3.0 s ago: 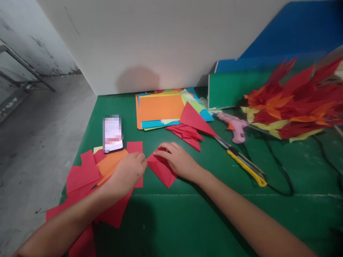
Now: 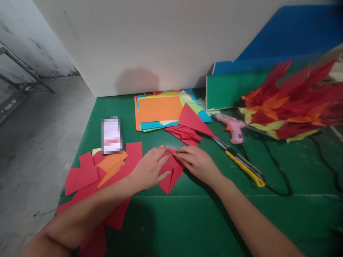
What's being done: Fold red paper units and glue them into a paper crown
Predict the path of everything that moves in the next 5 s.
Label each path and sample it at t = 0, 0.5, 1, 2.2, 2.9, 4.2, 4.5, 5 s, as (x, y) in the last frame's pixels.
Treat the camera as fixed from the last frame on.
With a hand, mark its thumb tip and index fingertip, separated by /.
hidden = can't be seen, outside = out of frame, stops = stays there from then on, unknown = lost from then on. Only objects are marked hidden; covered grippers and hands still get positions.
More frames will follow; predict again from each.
left hand: (171, 171)/(170, 156) (171, 172)/(170, 157) (171, 172)/(170, 156) (171, 172)/(173, 156) (170, 170)/(171, 158) (170, 169)/(168, 149) (170, 169)/(168, 152) (156, 156)/(157, 148)
right hand: (179, 156)/(173, 157) (179, 156)/(173, 157) (179, 156)/(174, 157) (181, 158)/(173, 157) (178, 153)/(164, 147) (179, 155)/(172, 141) (174, 161)/(169, 147) (171, 157)/(162, 149)

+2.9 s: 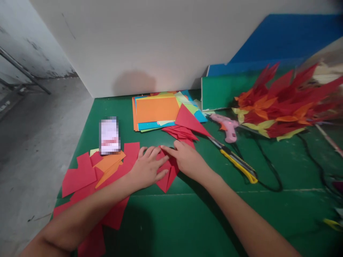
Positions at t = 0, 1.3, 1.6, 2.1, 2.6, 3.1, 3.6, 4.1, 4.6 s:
left hand: (168, 169)/(168, 157) (168, 168)/(165, 149) (168, 168)/(165, 151) (154, 155)/(155, 148) (150, 150)/(151, 146) (155, 154)/(156, 152) (153, 152)/(156, 154) (156, 157)/(159, 159) (155, 157)/(158, 159)
right hand: (176, 153)/(162, 146) (176, 154)/(170, 140) (171, 160)/(166, 146) (168, 156)/(160, 149) (175, 158)/(163, 149) stops

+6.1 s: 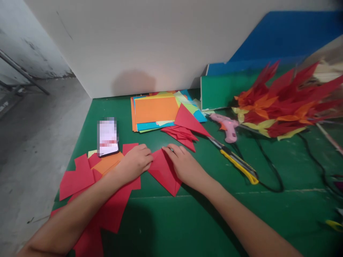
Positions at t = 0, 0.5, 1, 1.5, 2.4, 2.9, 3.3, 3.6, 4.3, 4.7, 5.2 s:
red origami paper: (165, 171) (164, 171) (166, 172) (168, 173) (170, 172) (172, 172) (167, 159) (165, 158) (168, 159) (168, 161) (166, 163)
left hand: (153, 159)/(150, 164) (154, 156)/(150, 157) (160, 163)/(156, 161) (164, 177)/(157, 166) (163, 174)/(160, 165) (164, 174)/(163, 169) (157, 157)/(157, 158) (155, 156)/(157, 155) (154, 155)/(153, 145) (151, 156)/(156, 157) (147, 163)/(155, 168)
right hand: (177, 158)/(163, 148) (177, 159)/(163, 149) (176, 159)/(162, 148) (176, 159)/(162, 147) (176, 156)/(166, 140) (176, 158)/(178, 132) (177, 156)/(172, 145) (177, 153)/(174, 153) (177, 155)/(176, 154) (183, 156)/(178, 157) (186, 163)/(178, 168)

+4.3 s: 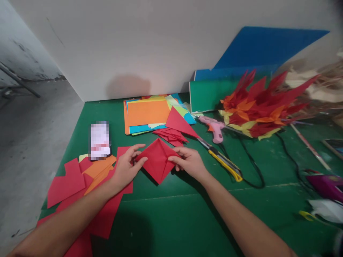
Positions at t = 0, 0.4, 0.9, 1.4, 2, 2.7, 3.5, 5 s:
red origami paper: (158, 161) (158, 163) (157, 164) (157, 165) (157, 159) (155, 153) (153, 158) (157, 168)
left hand: (145, 157)/(144, 148) (142, 159)/(146, 159) (139, 165)/(146, 170) (157, 178)/(154, 156) (152, 170)/(152, 162) (148, 161)/(149, 162) (149, 163)/(154, 160) (151, 164)/(156, 164)
right hand: (167, 156)/(167, 155) (172, 158)/(168, 159) (176, 164)/(168, 169) (166, 185)/(157, 159) (165, 170)/(162, 163) (164, 155)/(159, 146) (161, 160)/(156, 154) (159, 160)/(160, 164)

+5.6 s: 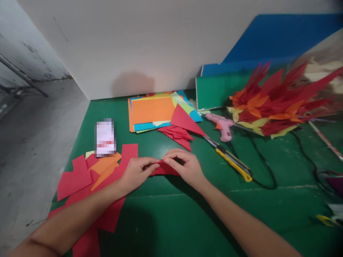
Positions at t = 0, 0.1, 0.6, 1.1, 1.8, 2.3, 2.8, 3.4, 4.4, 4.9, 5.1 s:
red origami paper: (163, 168) (164, 169) (172, 159) (173, 158) (173, 157) (170, 160) (163, 169) (160, 158) (159, 157) (156, 157) (159, 158)
left hand: (158, 164)/(161, 164) (158, 165)/(161, 165) (158, 163)/(154, 159) (155, 158)/(152, 161) (155, 157)/(149, 154) (157, 162)/(153, 154) (160, 169)/(157, 161) (155, 162)/(162, 159) (155, 161)/(157, 161) (160, 172)/(159, 171) (156, 163)/(158, 163)
right hand: (164, 158)/(164, 160) (166, 157)/(167, 163) (178, 146)/(179, 152) (179, 146)/(179, 152) (179, 145)/(179, 149) (175, 148)/(174, 153) (164, 156)/(163, 160) (166, 154)/(165, 158) (168, 157)/(170, 158) (161, 162)/(165, 164) (166, 156)/(164, 153)

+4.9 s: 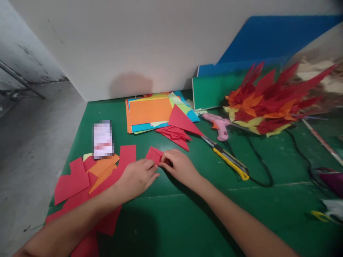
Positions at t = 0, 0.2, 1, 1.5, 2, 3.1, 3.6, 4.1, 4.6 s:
red origami paper: (154, 158) (157, 158) (159, 161) (157, 160) (158, 160) (156, 159) (158, 164) (170, 153) (182, 144)
left hand: (158, 173)/(157, 172) (154, 164)/(156, 164) (153, 161)/(155, 159) (152, 160)/(154, 162) (154, 164)/(156, 163) (146, 175)/(157, 167) (177, 146)/(187, 144) (186, 140)/(191, 141) (183, 141)/(180, 138)
right hand: (159, 163)/(163, 165) (164, 157)/(162, 154) (165, 157)/(162, 153) (166, 158)/(163, 162) (166, 161)/(164, 162) (163, 169)/(157, 160) (162, 167)/(160, 162) (172, 160)/(173, 153) (186, 148)/(182, 147)

